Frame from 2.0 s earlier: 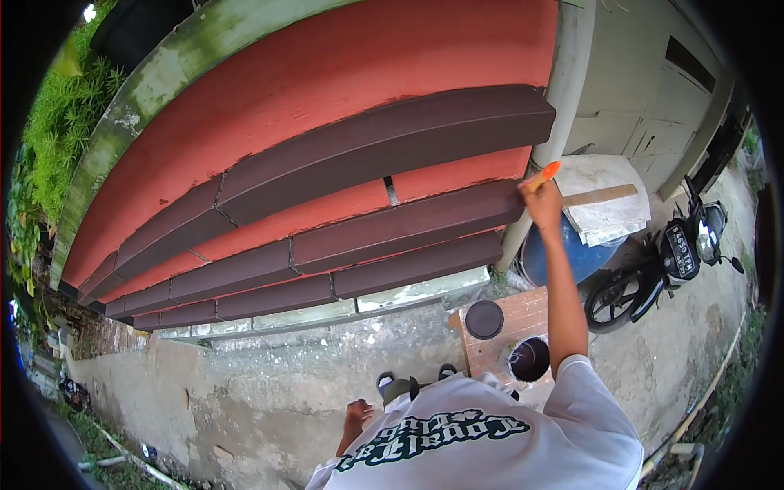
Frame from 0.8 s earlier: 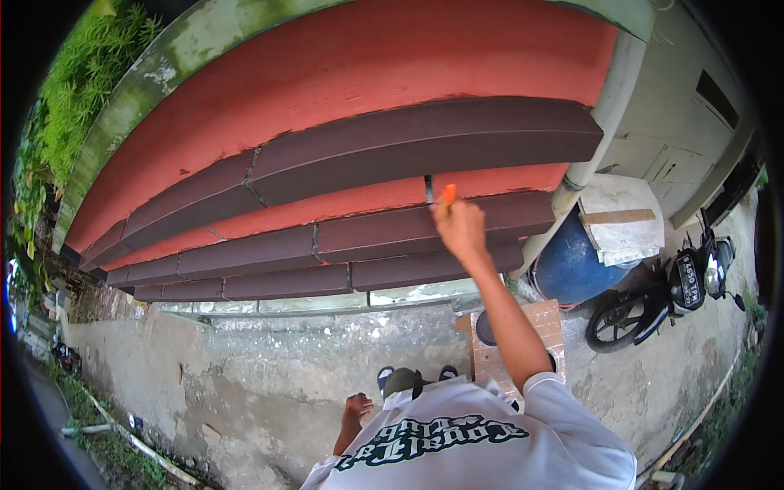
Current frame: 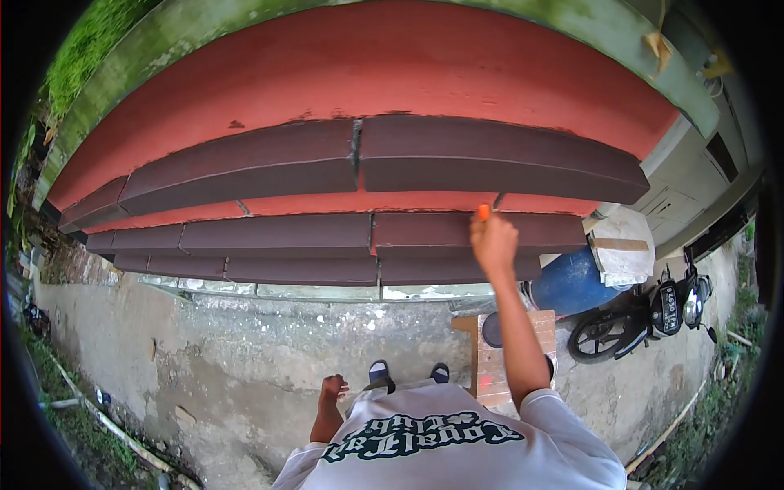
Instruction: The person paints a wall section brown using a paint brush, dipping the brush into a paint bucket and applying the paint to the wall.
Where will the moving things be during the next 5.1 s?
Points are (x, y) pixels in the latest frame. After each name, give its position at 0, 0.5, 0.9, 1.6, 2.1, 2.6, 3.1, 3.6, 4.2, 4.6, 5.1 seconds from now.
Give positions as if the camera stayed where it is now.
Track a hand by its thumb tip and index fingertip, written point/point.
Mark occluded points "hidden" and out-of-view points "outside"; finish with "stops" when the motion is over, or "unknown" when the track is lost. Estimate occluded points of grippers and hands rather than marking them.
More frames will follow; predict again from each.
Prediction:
paint brush with orange handle: (481, 220) (491, 220) (374, 218) (363, 207) (490, 206) (427, 214) (565, 212) (598, 215) (588, 233) (572, 228) (499, 223)
left hand: (340, 376)/(344, 379) (318, 387)/(323, 390) (315, 378)/(320, 380) (315, 383)/(320, 386) (313, 382)/(318, 385) (331, 381)/(335, 384) (353, 375)/(357, 378) (382, 379)/(384, 381) (387, 370)/(389, 371) (380, 382)/(383, 384) (352, 388)/(356, 390)
right hand: (478, 221)/(484, 214) (475, 216)/(483, 218) (364, 220)/(369, 220) (352, 210)/(356, 208) (483, 210)/(487, 209) (414, 212)/(421, 212) (554, 210)/(557, 211) (595, 218)/(598, 214) (576, 231)/(578, 232) (571, 229)/(576, 220) (489, 225)/(493, 224)

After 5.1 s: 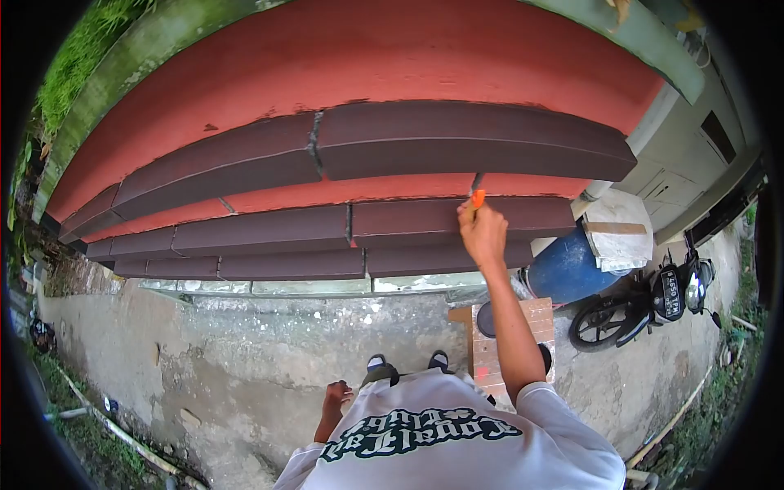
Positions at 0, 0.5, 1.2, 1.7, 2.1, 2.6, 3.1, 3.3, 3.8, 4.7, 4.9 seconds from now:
paint brush with orange handle: (474, 206) (358, 213) (370, 199) (479, 187) (343, 197) (495, 187) (579, 194) (529, 193) (577, 200) (588, 195) (542, 189)
left hand: (345, 381)/(349, 383) (315, 381)/(319, 384) (307, 382)/(312, 385) (302, 376)/(306, 379) (310, 380)/(315, 383) (325, 381)/(329, 384) (340, 376)/(344, 378) (348, 384)/(351, 387) (352, 365)/(355, 367) (353, 370)/(356, 372) (351, 375)/(354, 376)
right hand: (464, 209)/(468, 207) (341, 213)/(349, 213) (361, 201)/(368, 203) (475, 190)/(481, 195) (330, 201)/(337, 201) (481, 188)/(488, 188) (572, 194)/(576, 194) (529, 198)/(531, 199) (567, 200)/(571, 202) (583, 196)/(587, 196) (538, 191)/(543, 193)

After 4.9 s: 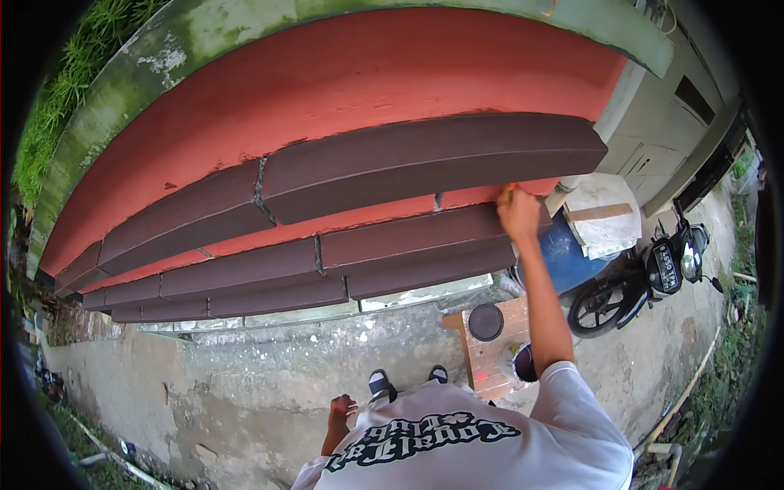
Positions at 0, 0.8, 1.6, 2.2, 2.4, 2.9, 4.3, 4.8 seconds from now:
paint brush with orange handle: (508, 194) (513, 201) (459, 198) (329, 231) (412, 216) (320, 241) (570, 304) (547, 390)
left hand: (348, 397)/(352, 397) (328, 392)/(333, 394) (310, 402)/(316, 405) (305, 403)/(311, 405) (304, 406)/(309, 408) (307, 405)/(311, 409) (360, 404)/(359, 402) (382, 370)/(380, 374)
right hand: (505, 197)/(510, 197) (504, 207)/(509, 203) (454, 204)/(463, 207) (314, 232)/(325, 232) (391, 218)/(403, 218) (309, 245)/(316, 246) (575, 296)/(566, 298) (552, 387)/(547, 386)

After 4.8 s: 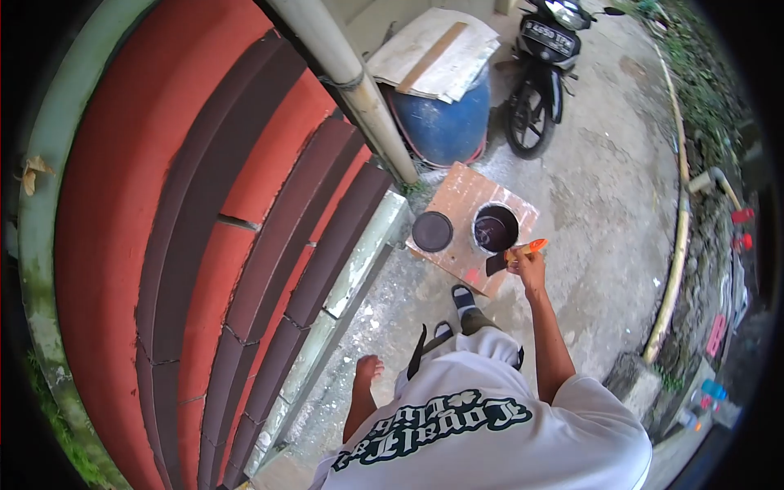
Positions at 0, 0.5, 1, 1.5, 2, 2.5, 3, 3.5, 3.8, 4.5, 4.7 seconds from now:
paint brush with orange handle: (514, 255) (538, 292) (518, 231) (495, 228) (497, 228) (520, 236) (453, 237) (279, 358) (274, 342) (294, 314) (319, 265)
left hand: (376, 354)/(379, 358) (395, 376)/(396, 379) (403, 380)/(405, 383) (447, 441)/(453, 444) (430, 436)/(435, 441) (432, 414)/(439, 418) (422, 418)/(429, 420) (380, 438)/(386, 438) (388, 446)/(394, 446) (392, 434)/(398, 434) (394, 431)/(400, 430)
right hand: (517, 249)/(512, 251) (544, 287)/(539, 285) (518, 227)/(518, 225) (493, 220)/(499, 221) (494, 221)/(499, 222) (539, 232)/(529, 233) (479, 228)/(459, 226) (286, 364)/(280, 358) (282, 347)/(272, 343) (298, 320)/(289, 318) (318, 279)/(310, 274)

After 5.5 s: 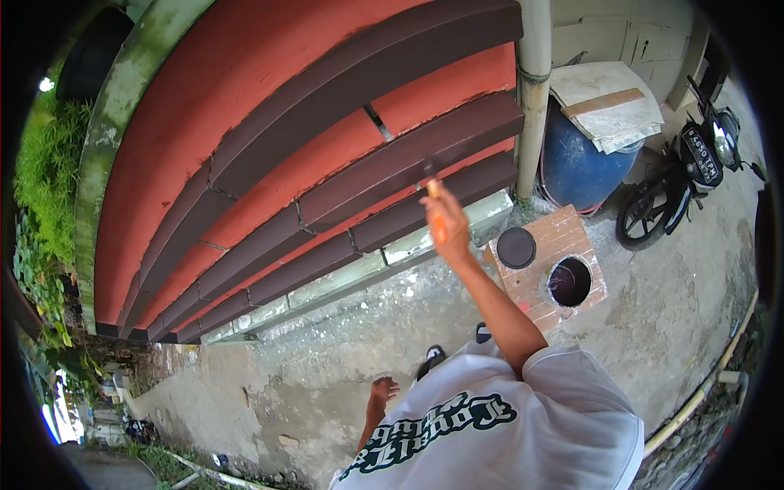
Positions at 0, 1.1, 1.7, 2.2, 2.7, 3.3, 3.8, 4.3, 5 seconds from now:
paint brush with orange handle: (434, 196) (538, 158) (553, 143) (516, 157) (492, 178) (489, 182) (474, 181) (491, 175) (455, 194)
left hand: (392, 376)/(395, 378) (385, 363)/(388, 366) (390, 374)/(390, 376) (390, 376)/(391, 377) (391, 384)/(392, 385) (390, 382)/(391, 384) (391, 382)/(395, 385) (392, 385)/(395, 386) (387, 396)/(388, 396)
right hand: (432, 206)/(428, 199) (532, 163)/(527, 157) (550, 148)/(548, 141) (516, 166)/(511, 160) (492, 187)/(488, 183) (487, 191)/(483, 186) (470, 192)/(466, 186) (485, 183)/(482, 176) (451, 205)/(446, 200)

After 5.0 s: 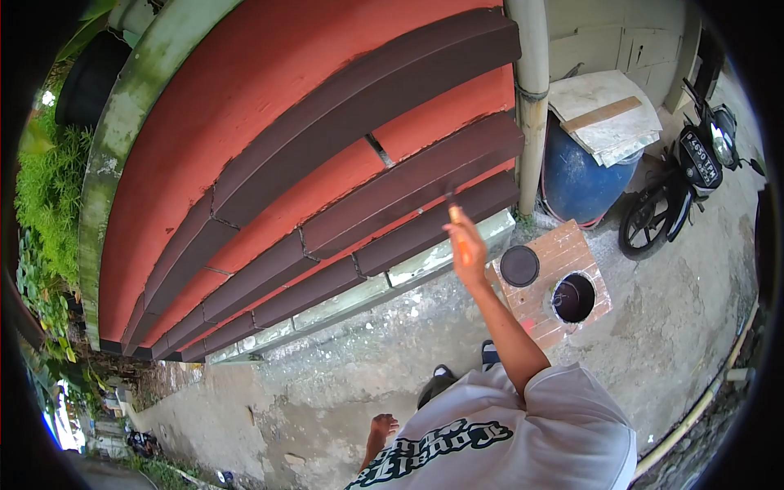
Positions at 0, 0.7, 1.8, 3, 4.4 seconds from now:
paint brush with orange handle: (457, 220) (429, 228) (395, 252) (310, 295) (396, 257)
left hand: (394, 416)/(395, 417) (394, 421)/(396, 421) (341, 419)/(344, 421) (339, 431)/(343, 431) (331, 428)/(336, 428)
right hand: (453, 232)/(448, 226) (426, 240)/(420, 235) (393, 260)/(388, 254) (312, 301)/(307, 298) (384, 264)/(379, 258)

